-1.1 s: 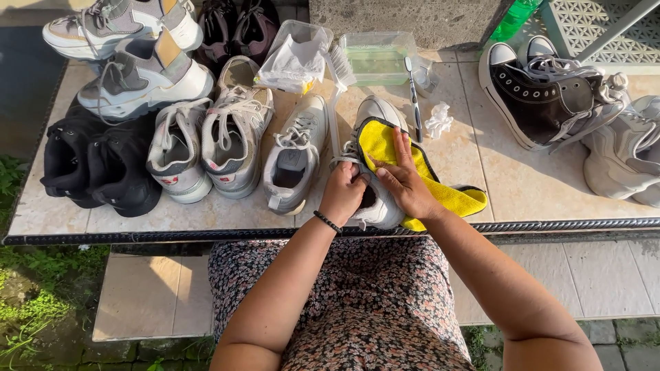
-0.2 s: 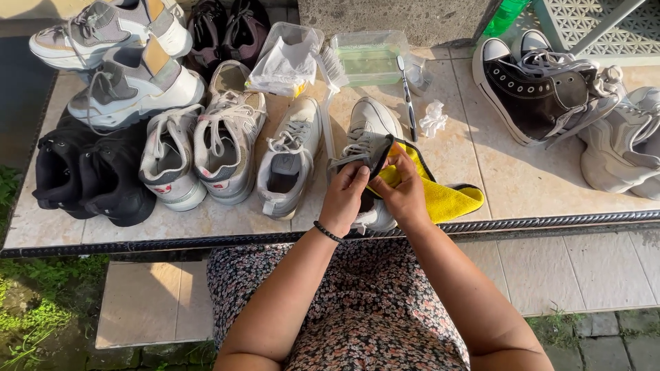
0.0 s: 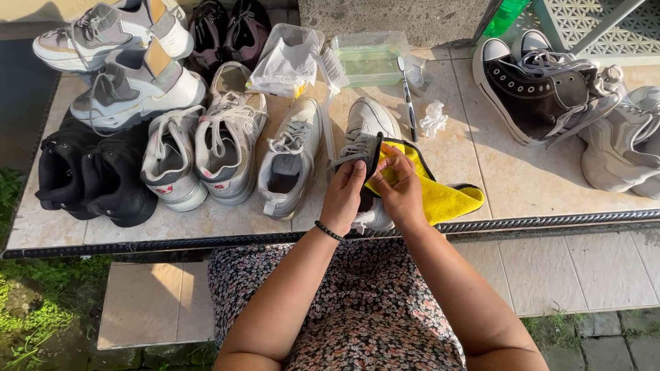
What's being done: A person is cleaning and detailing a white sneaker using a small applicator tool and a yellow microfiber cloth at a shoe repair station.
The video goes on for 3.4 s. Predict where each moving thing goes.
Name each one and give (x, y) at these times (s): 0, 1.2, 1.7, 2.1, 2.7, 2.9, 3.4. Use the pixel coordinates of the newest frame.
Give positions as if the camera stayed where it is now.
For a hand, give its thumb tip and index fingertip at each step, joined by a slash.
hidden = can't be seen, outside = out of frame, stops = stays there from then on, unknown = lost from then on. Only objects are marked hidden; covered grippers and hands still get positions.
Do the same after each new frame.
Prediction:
yellow microfiber cloth: (425, 190) (429, 188) (419, 186) (418, 185) (416, 176) stops
left hand: (361, 159)/(368, 160) (364, 164)/(368, 170) (360, 164)/(366, 174) (359, 167)/(366, 171) (351, 164)/(354, 173) stops
right hand: (369, 170)/(379, 169) (383, 172)/(392, 174) (374, 185)/(381, 185) (367, 182)/(372, 157) (373, 136)/(376, 126) (362, 158)/(360, 152) (361, 170)/(366, 153)

